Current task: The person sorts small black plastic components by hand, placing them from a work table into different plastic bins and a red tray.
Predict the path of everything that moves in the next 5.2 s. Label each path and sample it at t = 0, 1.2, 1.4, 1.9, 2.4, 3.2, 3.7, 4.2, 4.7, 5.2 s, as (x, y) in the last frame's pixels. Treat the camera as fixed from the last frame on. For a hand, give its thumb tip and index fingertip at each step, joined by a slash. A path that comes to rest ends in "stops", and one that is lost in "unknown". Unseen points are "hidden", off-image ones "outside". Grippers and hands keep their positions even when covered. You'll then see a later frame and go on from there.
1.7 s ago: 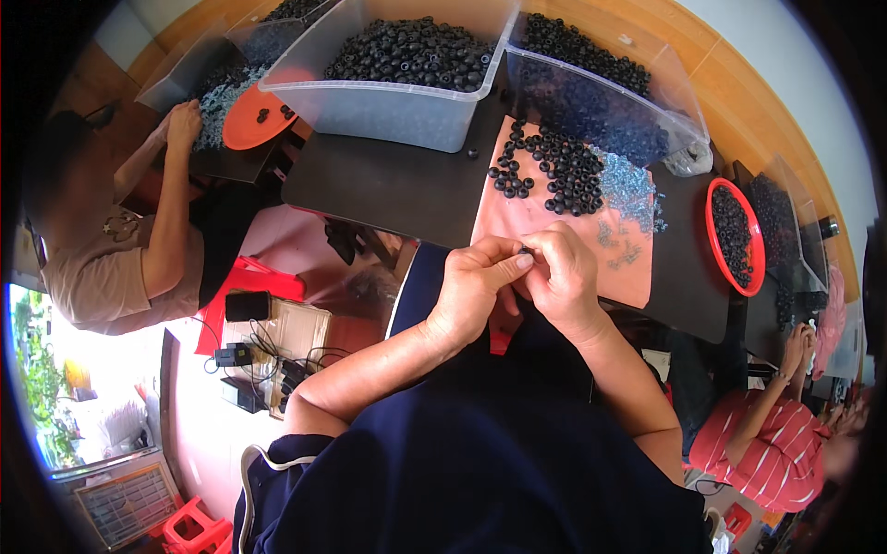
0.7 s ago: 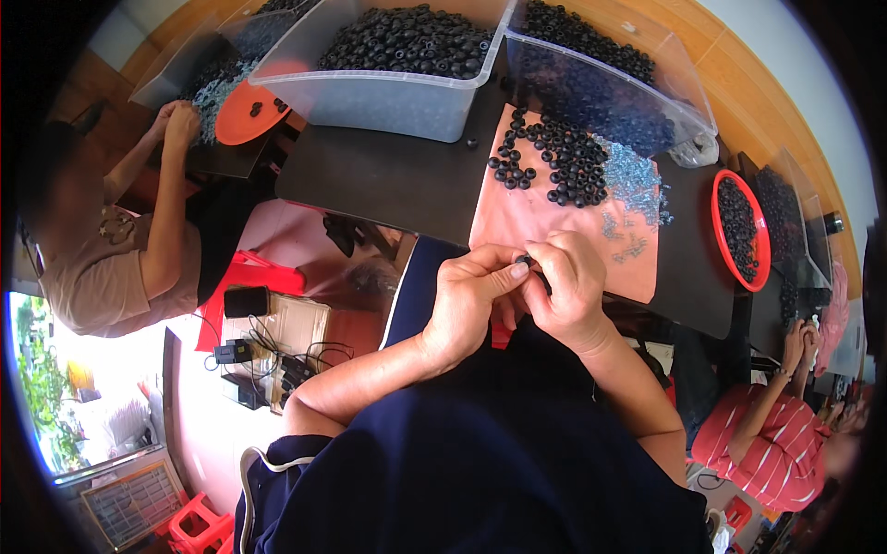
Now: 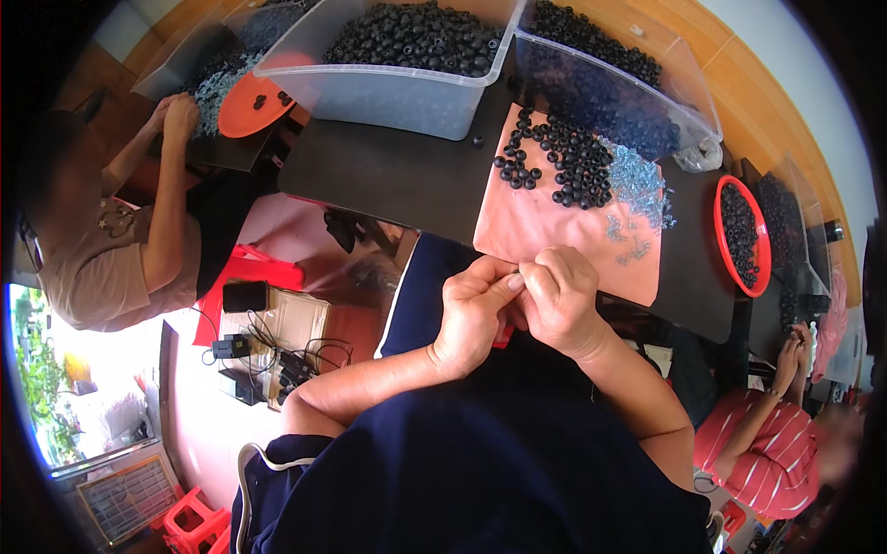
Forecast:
small black plastic wheel: hidden (496, 157) (516, 215) (544, 254) (528, 237) (525, 234) (526, 237) (525, 234) (529, 226) (534, 218)
left hand: (517, 272)/(524, 278) (465, 231)/(474, 221) (497, 220)/(502, 214) (538, 256)/(544, 256) (523, 242)/(526, 239) (520, 235)/(522, 234) (520, 238)/(523, 236) (519, 235)/(525, 234) (520, 241)/(525, 243) (525, 221)/(536, 222)
right hand: (523, 283)/(527, 269) (501, 168)/(499, 152) (527, 223)/(526, 207) (585, 261)/(590, 249) (617, 235)/(611, 229) (609, 233)/(609, 225) (586, 227)/(585, 220) (563, 224)/(563, 213) (534, 242)/(525, 228) (552, 223)/(554, 211)

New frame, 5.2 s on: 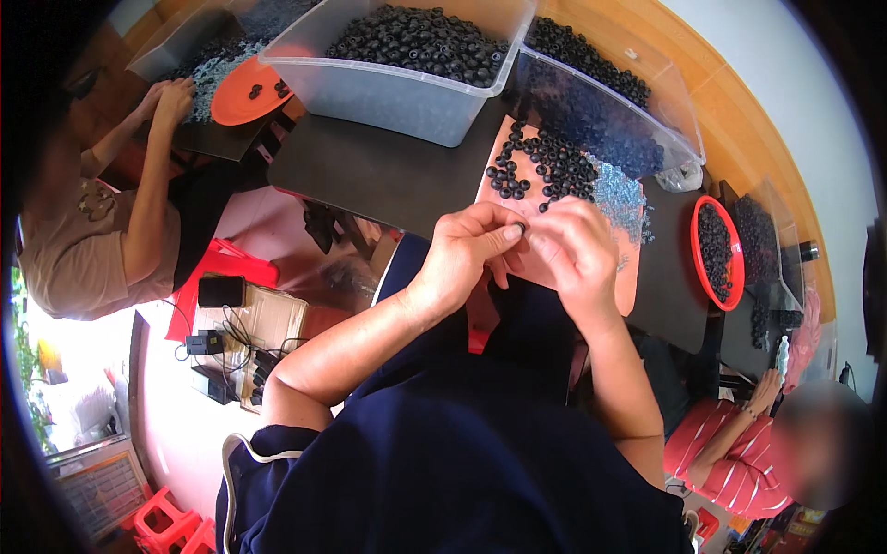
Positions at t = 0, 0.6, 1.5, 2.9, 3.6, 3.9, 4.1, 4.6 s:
small black plastic wheel: (521, 227) (510, 233) (512, 238) (478, 189) (495, 212) (496, 214) stops
left hand: (513, 230)/(522, 231) (510, 238)/(511, 236) (514, 246)/(513, 244) (467, 190)/(483, 188) (487, 214)/(498, 210) (489, 217)/(499, 212) (492, 219)/(501, 213) (493, 224)/(500, 219)
right hand: (539, 233)/(542, 222) (544, 167)/(542, 159) (542, 157)/(537, 151) (458, 279)/(464, 268) (511, 206)/(508, 195) (510, 209)/(502, 200) (511, 211)/(503, 202) (512, 218)/(513, 212)

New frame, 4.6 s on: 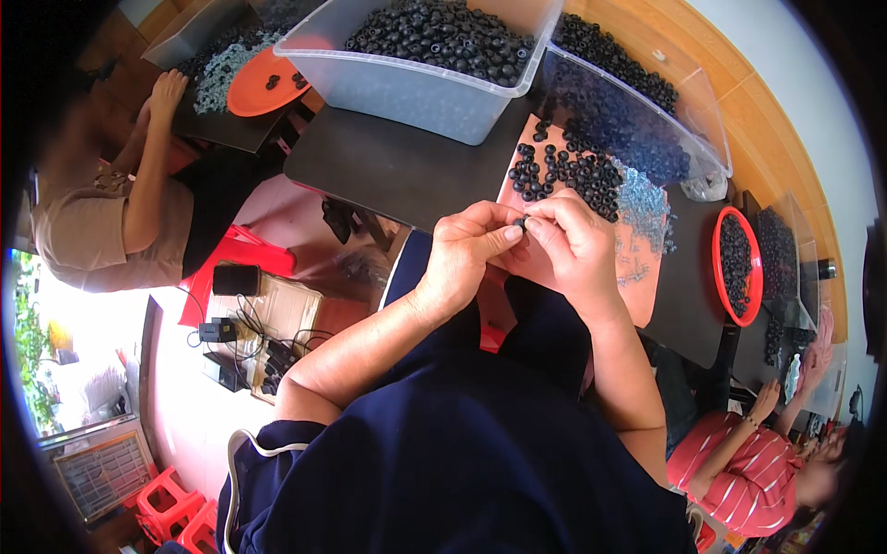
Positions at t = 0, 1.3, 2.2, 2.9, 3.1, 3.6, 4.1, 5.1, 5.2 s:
small black plastic wheel: hidden hidden (566, 211) (555, 263) (550, 281) (543, 279) (549, 252) (547, 238) (547, 240)
left hand: (514, 227)/(522, 222) (534, 125)/(528, 105) (522, 260)/(520, 253) (538, 253)/(547, 263) (543, 271)/(550, 279) (537, 276)/(546, 281) (544, 250)/(552, 258) (544, 241)/(552, 247) (541, 242)/(547, 246)
right hand: (534, 222)/(535, 216) (602, 217)/(620, 190) (574, 219)/(571, 207) (547, 273)/(558, 262) (556, 284)/(566, 273) (589, 242)/(590, 235) (568, 255)/(570, 250) (573, 240)/(575, 228) (593, 206)/(593, 198)

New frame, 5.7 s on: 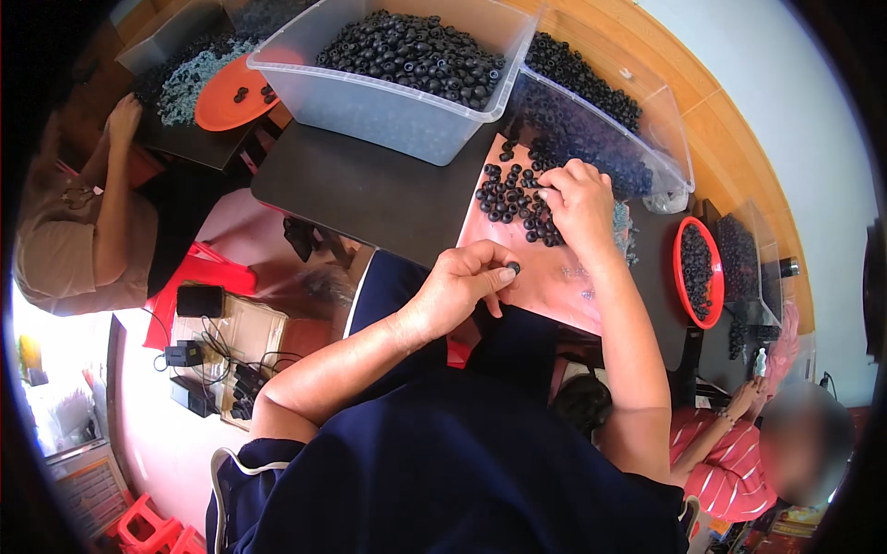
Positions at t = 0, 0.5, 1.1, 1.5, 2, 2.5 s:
small black plastic wheel: (513, 267) (513, 266) (494, 215) (490, 224) (492, 240) (495, 248)
small black plastic ring: hidden (530, 181) (493, 271) hidden hidden hidden
left hand: (512, 271)/(517, 272) (514, 271)/(517, 274) (483, 217)/(499, 216) (479, 223)/(495, 226) (484, 240)/(494, 239) (489, 249)/(503, 249)
right hand: (543, 195)/(542, 188) (535, 187)/(532, 177) (500, 278)/(500, 264) (466, 294)/(470, 281) (478, 298)/(482, 293) (511, 247)/(511, 245)

